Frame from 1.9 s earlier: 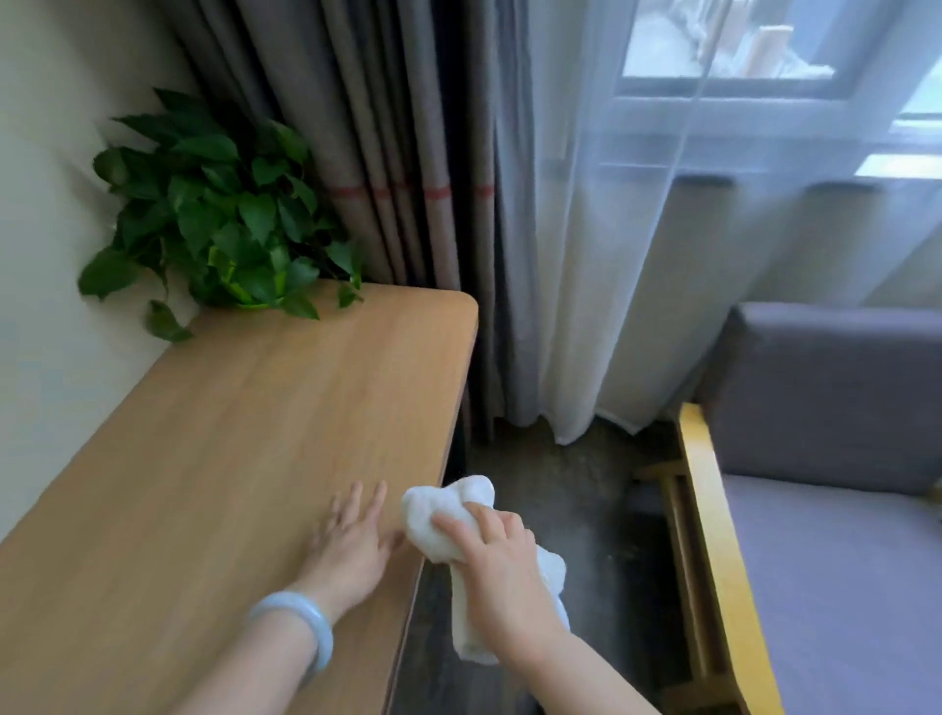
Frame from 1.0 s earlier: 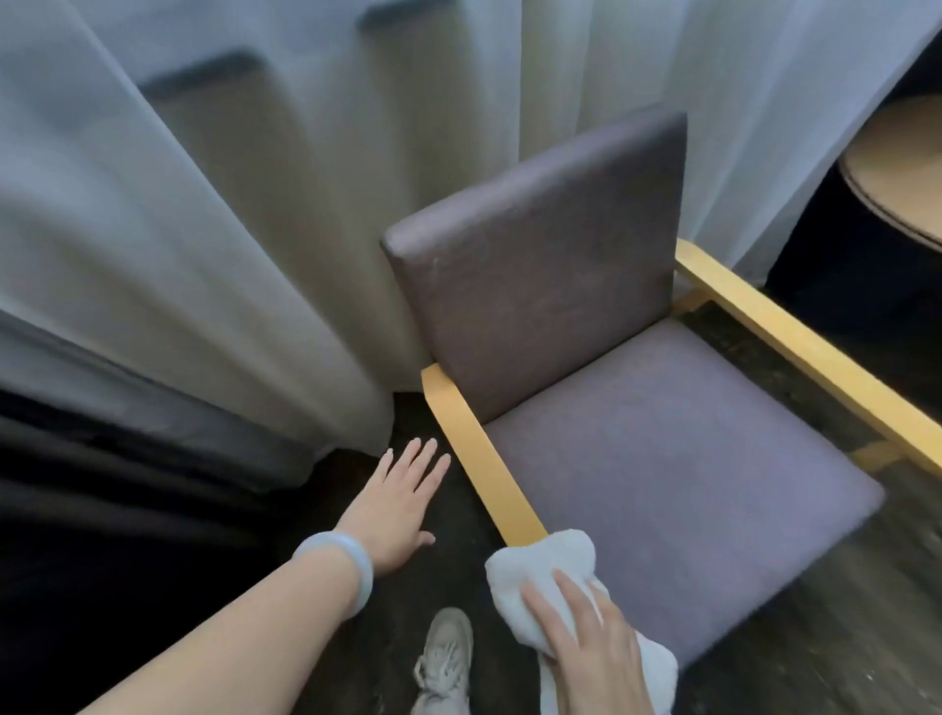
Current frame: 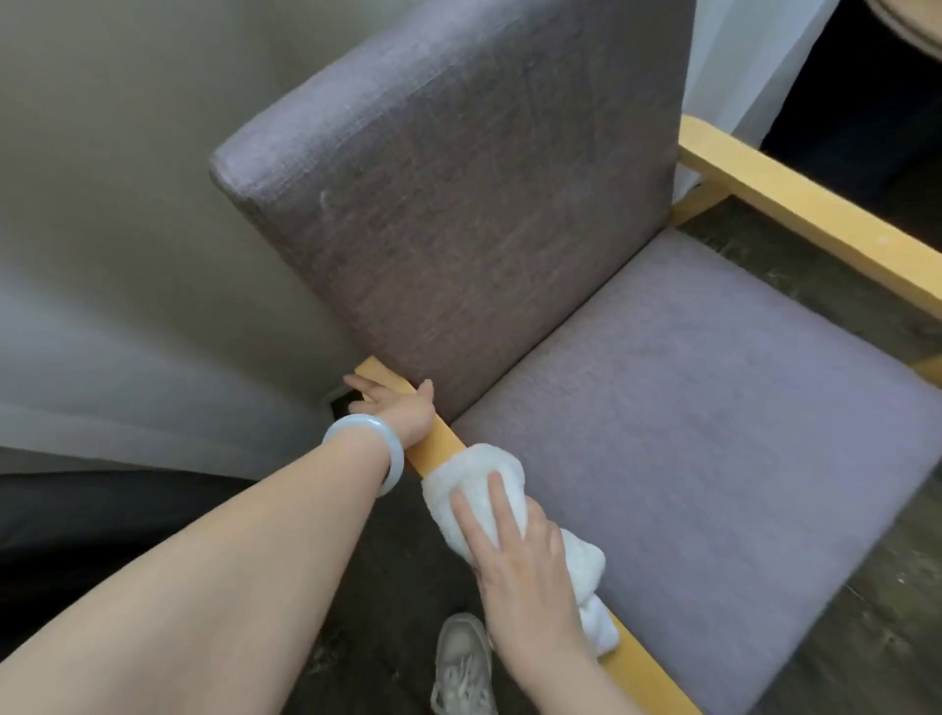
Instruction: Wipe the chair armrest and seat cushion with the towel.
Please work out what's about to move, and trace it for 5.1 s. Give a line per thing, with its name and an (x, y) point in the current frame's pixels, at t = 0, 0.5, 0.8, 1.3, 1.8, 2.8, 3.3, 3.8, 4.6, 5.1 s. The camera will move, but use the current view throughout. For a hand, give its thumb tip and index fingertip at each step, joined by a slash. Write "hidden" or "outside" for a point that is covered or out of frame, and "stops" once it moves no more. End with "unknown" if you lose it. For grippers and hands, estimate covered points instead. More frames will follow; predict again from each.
white towel: (512, 543) (597, 631) (630, 674) outside outside (467, 469) (517, 541) (614, 648) outside outside
left hand: (425, 383)/(342, 379) (509, 482)/(421, 459) (529, 503)/(441, 473) (546, 514)/(454, 481) (540, 513)/(450, 485) (410, 396)/(380, 371) (466, 428)/(389, 391) (523, 487)/(434, 441) (593, 517)/(562, 464) (761, 287)/(708, 251)
right hand: (491, 590)/(464, 500) (569, 677)/(535, 581) (588, 701)/(565, 606) outside/(642, 651) outside/(670, 709) (413, 484)/(416, 396) (458, 532)/(465, 459) (540, 643)/(550, 563) outside outside

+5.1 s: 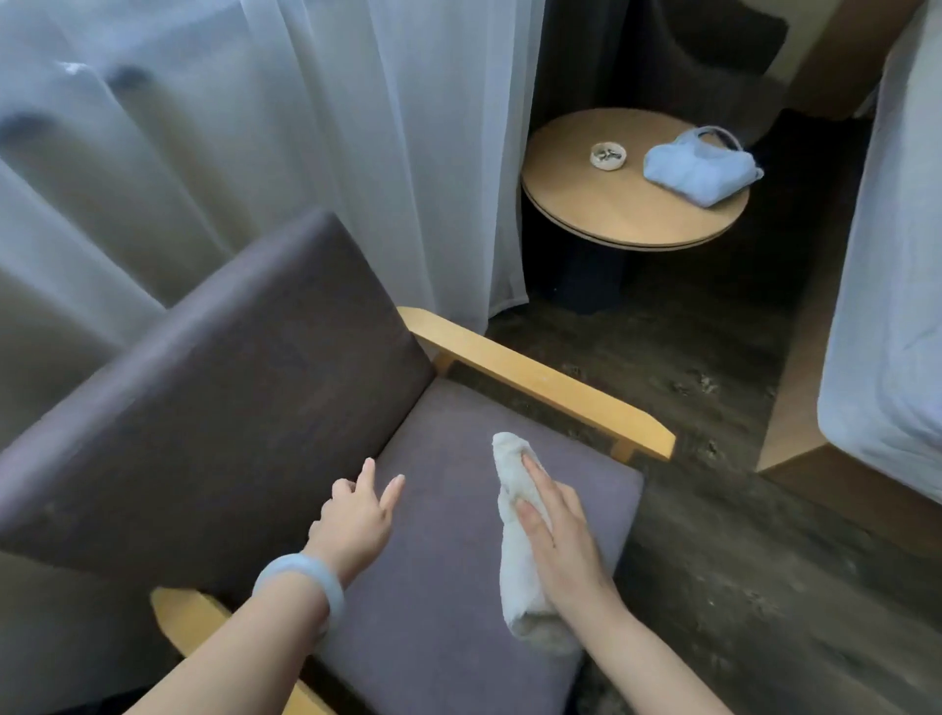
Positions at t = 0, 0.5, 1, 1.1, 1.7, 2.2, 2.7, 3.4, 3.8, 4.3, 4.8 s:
white towel: (525, 543) (524, 328) (479, 356) (484, 357) (521, 374) (518, 371) (577, 403) (568, 395) (594, 410) (476, 351) (576, 401)
left hand: (389, 487)/(371, 458) (439, 354)/(437, 305) (452, 376)/(439, 308) (461, 373)/(439, 307) (457, 337)/(439, 309) (459, 337)/(439, 311) (522, 356)/(467, 331) (515, 358)/(467, 330) (506, 346)/(466, 323) (450, 321)/(428, 309) (483, 460)/(447, 412)
right hand: (520, 495)/(523, 453) (500, 324)/(497, 289) (445, 358)/(447, 317) (457, 364)/(456, 320) (498, 391)/(499, 342) (488, 377)/(494, 334) (546, 411)/(554, 368) (546, 408)/(544, 366) (565, 427)/(564, 381) (446, 351)/(443, 326) (558, 427)/(551, 377)

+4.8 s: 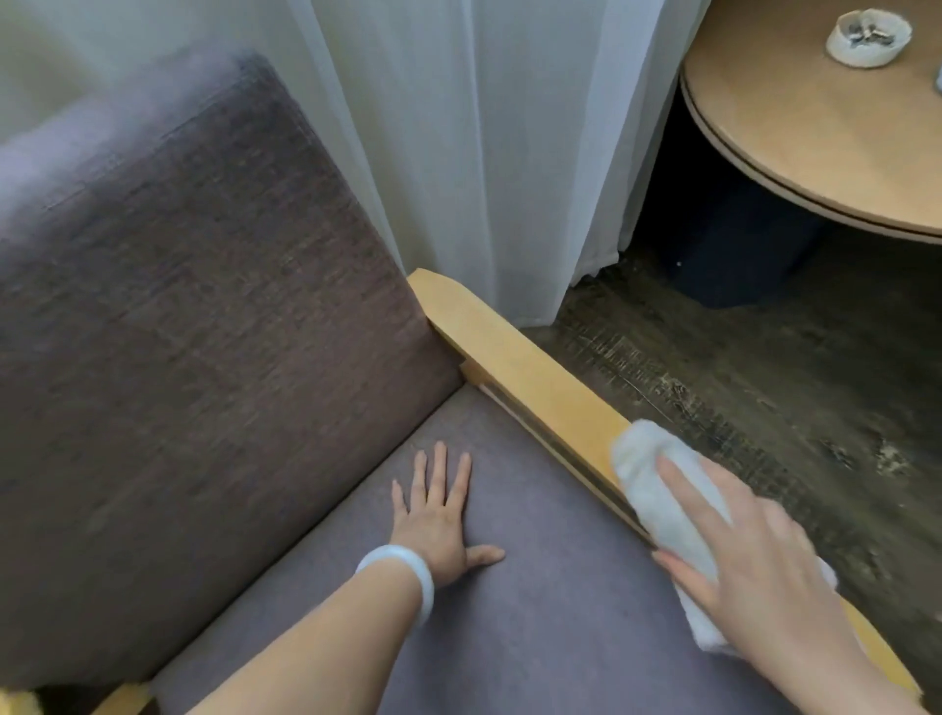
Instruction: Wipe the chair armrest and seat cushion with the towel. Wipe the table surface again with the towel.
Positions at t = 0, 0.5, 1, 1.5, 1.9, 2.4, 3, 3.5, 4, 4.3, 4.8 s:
white towel: (706, 531) (476, 340) (615, 455) (792, 598) (889, 710) outside outside outside outside hidden hidden
left hand: (505, 550)/(466, 452) (502, 547)/(466, 456) (499, 543)/(467, 456) (491, 534)/(464, 455) (474, 598)/(453, 527) outside/(380, 696) outside outside outside unknown
right hand: (655, 563)/(663, 466) (436, 327)/(442, 276) (574, 464)/(571, 390) (743, 624)/(742, 530) outside/(873, 631) outside/(663, 708) outside outside unknown

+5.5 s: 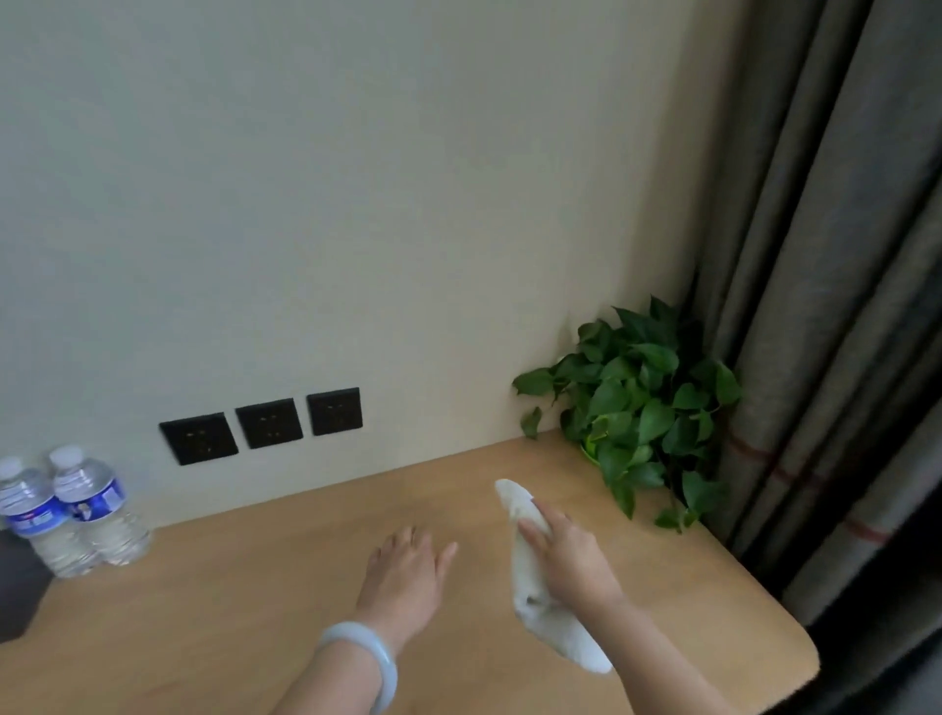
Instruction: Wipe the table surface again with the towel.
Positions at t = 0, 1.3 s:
white towel: (542, 582) (545, 456)
left hand: (452, 544)/(430, 546) (508, 532)/(471, 483)
right hand: (524, 517)/(528, 501) (536, 477)/(530, 447)

